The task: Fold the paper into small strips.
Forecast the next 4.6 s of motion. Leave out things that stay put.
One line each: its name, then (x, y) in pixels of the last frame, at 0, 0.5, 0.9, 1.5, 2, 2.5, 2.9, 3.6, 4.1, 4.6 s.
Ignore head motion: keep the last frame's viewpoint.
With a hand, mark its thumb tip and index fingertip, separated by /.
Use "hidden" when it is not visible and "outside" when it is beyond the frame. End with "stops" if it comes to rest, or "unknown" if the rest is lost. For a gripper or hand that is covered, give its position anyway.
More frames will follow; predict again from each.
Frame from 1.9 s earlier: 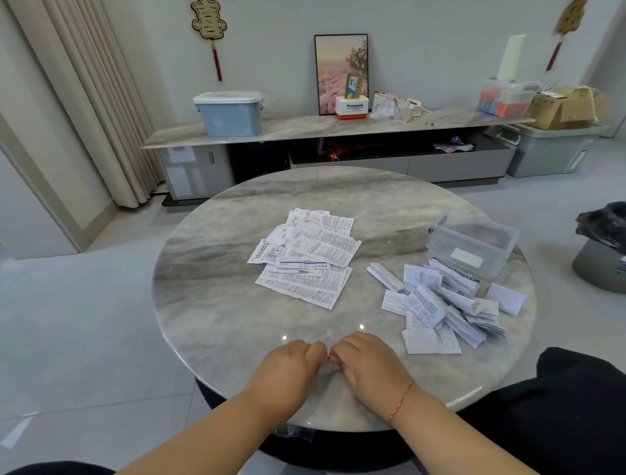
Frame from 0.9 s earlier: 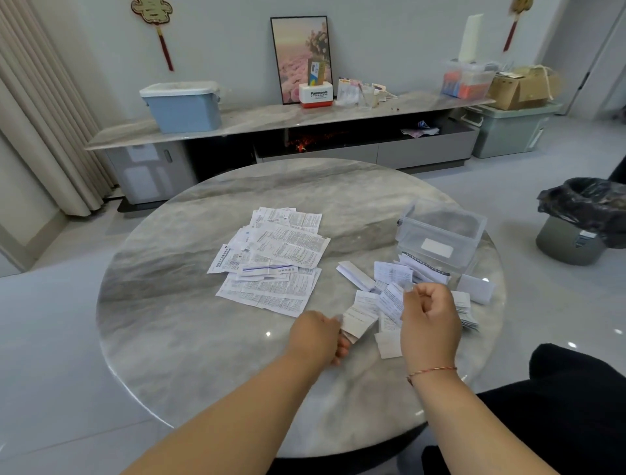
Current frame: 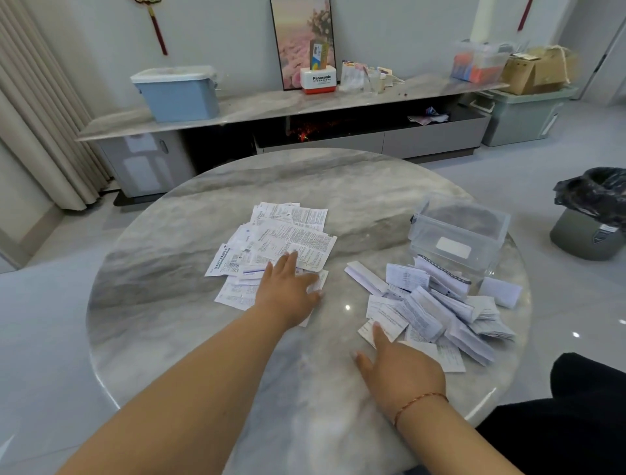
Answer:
printed leaflet with torn corner: (298, 245) (293, 256) (293, 350) (289, 406) (318, 414) (303, 402) (301, 403) (297, 395) (310, 370) (338, 346)
left hand: (321, 287)/(317, 270) (301, 281)/(307, 268) (255, 388)/(268, 389) (309, 454)/(307, 411) (303, 447)/(307, 429) (289, 448)/(287, 416) (290, 452)/(296, 445) (286, 404)/(267, 396) (299, 382)/(297, 379) (286, 302)/(277, 287)
right hand: (356, 341)/(371, 310) (353, 329)/(365, 295) (337, 387)/(342, 322) (323, 403)/(321, 350) (350, 444)/(318, 403) (320, 392)/(323, 356) (316, 436)/(321, 388) (294, 405)/(318, 383) (325, 414)/(318, 407) (311, 398)/(322, 387)

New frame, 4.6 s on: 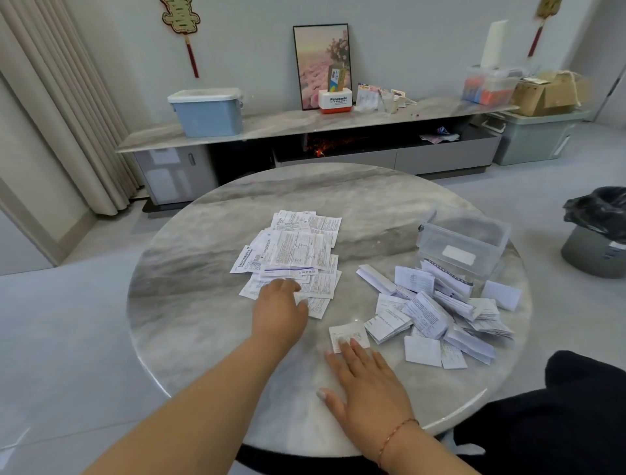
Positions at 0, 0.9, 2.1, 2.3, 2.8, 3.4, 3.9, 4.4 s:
printed leaflet with torn corner: (349, 337) (371, 317) stops
white leaflet with faint print: (297, 250) (297, 250) (294, 246) (293, 243) (307, 329) (312, 386) (330, 402) (325, 394)
left hand: (303, 296)/(296, 283) (326, 282)/(322, 268) (329, 280)/(313, 265) (320, 268)/(313, 256) (261, 357)/(284, 348) (302, 418)/(303, 387) (312, 421)/(314, 408) (295, 408)/(300, 392)
right hand: (324, 378)/(334, 375) (340, 349)/(346, 333) (333, 347)/(334, 338) (334, 345)/(334, 340) (343, 368)/(351, 319) (342, 387)/(340, 346) (345, 427)/(340, 407) (344, 386)/(359, 399)

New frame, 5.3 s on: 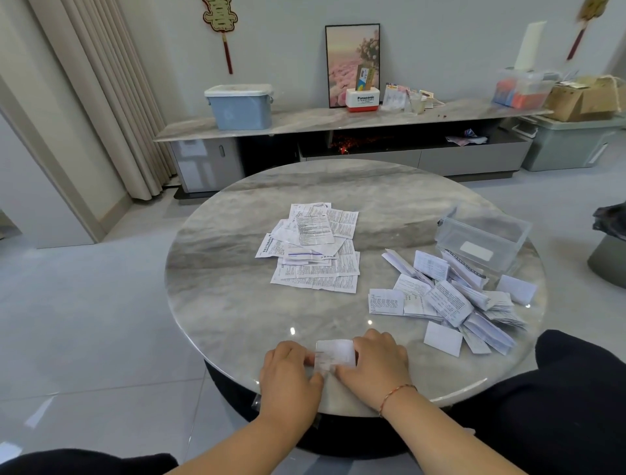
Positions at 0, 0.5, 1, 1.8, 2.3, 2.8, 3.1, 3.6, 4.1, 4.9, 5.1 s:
white leaflet with faint print: (335, 355) (333, 352) (335, 343) (371, 301) (370, 303) (392, 313) stops
small leaflet with blank back: (314, 228) (314, 228) (314, 228) (314, 223) (308, 240) (329, 341) (327, 363) (329, 358) (327, 360) (347, 351) (365, 336)
left hand: (325, 365)/(317, 363) (310, 359)/(304, 353) (324, 346)/(308, 342) (309, 246)/(303, 228) (298, 253)/(303, 255) (314, 353)/(320, 352) (301, 346)/(303, 326) (318, 400)/(322, 392) (320, 368)/(304, 365) (335, 358)/(329, 349) (348, 339)/(344, 339)
right hand: (330, 359)/(349, 357) (352, 358)/(360, 340) (340, 371)/(325, 352) (370, 310)/(360, 300) (368, 312)/(361, 302) (344, 368)/(335, 323) (342, 360)/(348, 326) (343, 369)/(344, 342) (329, 361)/(349, 362) (360, 370)/(352, 348) (343, 371)/(350, 362)

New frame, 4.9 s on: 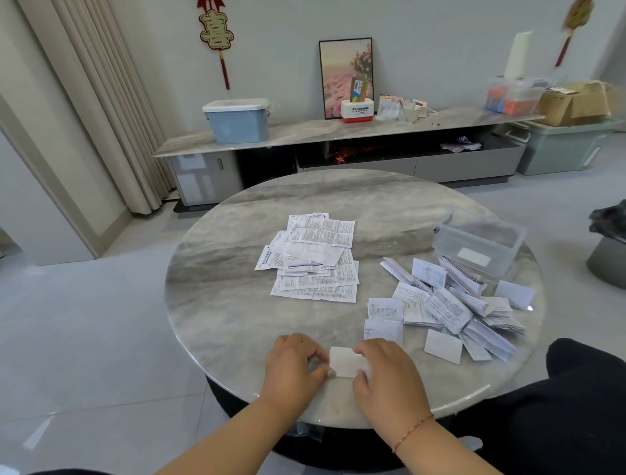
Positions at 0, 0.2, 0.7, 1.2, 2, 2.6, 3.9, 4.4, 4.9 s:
small leaflet with blank back: (347, 361) (365, 346) (373, 331) (379, 328) stops
leaflet with bold black title: (315, 254) (315, 254) (315, 254) (312, 249) (309, 289) (320, 376) (346, 374) (342, 359) (346, 359)
left hand: (336, 369)/(330, 360) (349, 350)/(345, 350) (335, 278)/(332, 261) (339, 274)/(338, 264) (300, 313)/(312, 313) (281, 367)/(290, 359) (328, 395)/(337, 369) (348, 352)/(339, 366) (332, 338)/(330, 355)
right hand: (361, 381)/(353, 359) (344, 383)/(351, 373) (360, 342)/(374, 327) (355, 333)/(363, 321) (363, 337)/(371, 313) (341, 370)/(343, 335) (345, 368)/(347, 359) (340, 355)/(342, 357) (364, 345)/(363, 352)

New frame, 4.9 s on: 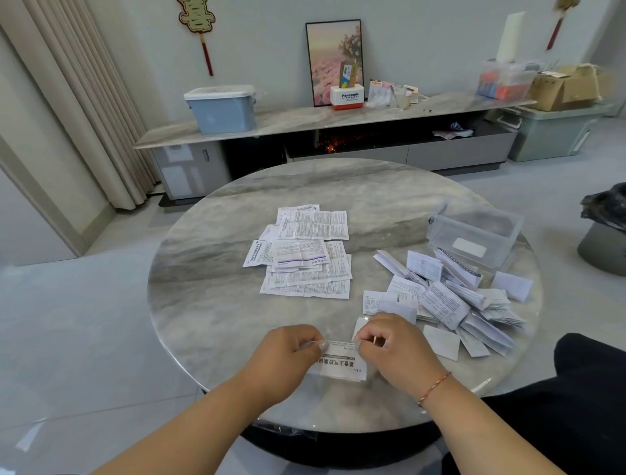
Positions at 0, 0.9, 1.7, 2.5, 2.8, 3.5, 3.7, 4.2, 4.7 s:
leaflet with bold black title: (339, 361) (265, 309) stops
leaflet with dense text and blue logo: (314, 224) (314, 224) (318, 213) (328, 354) (321, 360) (335, 371) (336, 372) (336, 363) (335, 374)
left hand: (324, 339)/(323, 357) (277, 263)/(267, 252) (330, 241)/(324, 226) (289, 359)/(296, 349) (285, 359)/(294, 361) (331, 387)/(328, 381) (322, 375)/(318, 369) (329, 416)/(335, 388) (323, 381)/(324, 366)
right hand: (358, 345)/(357, 353) (365, 324)/(366, 329) (362, 305)/(364, 289) (345, 371)/(345, 320) (357, 385)/(350, 388) (353, 376)/(358, 383) (345, 373)/(348, 369) (346, 370)/(349, 354) (337, 372)/(363, 381)

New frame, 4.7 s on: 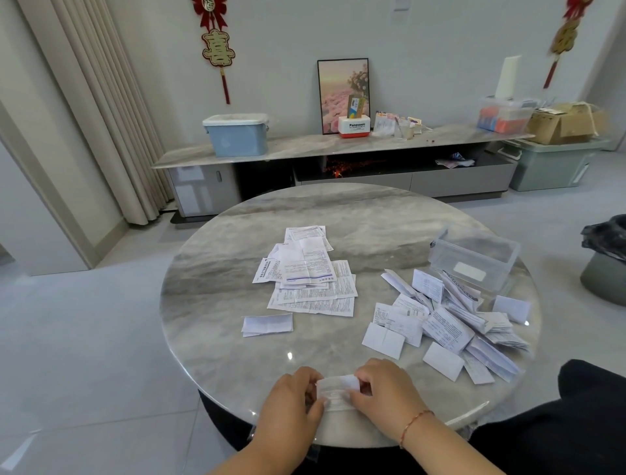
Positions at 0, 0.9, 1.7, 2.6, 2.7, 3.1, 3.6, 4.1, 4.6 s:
leaflet with dense text and blue logo: (337, 391) (340, 369) (385, 333) stops
leaflet with purple stripe: (306, 261) (306, 261) (306, 261) (306, 253) (304, 252) (314, 283) (332, 381) (331, 399) (331, 387)
left hand: (327, 395)/(327, 380) (339, 364)/(333, 380) (330, 337)/(332, 335) (299, 276)/(295, 281) (292, 272)/(294, 281) (299, 298)/(302, 306) (319, 401)/(317, 370) outside/(337, 426) (316, 401)/(318, 388)
right hand: (340, 387)/(365, 395) (342, 367)/(338, 376) (403, 331)/(399, 344) (379, 321)/(383, 313) (378, 322)/(382, 314) (368, 333)/(376, 312) (341, 390)/(345, 357) (342, 397)/(329, 356) (331, 402)/(333, 366)

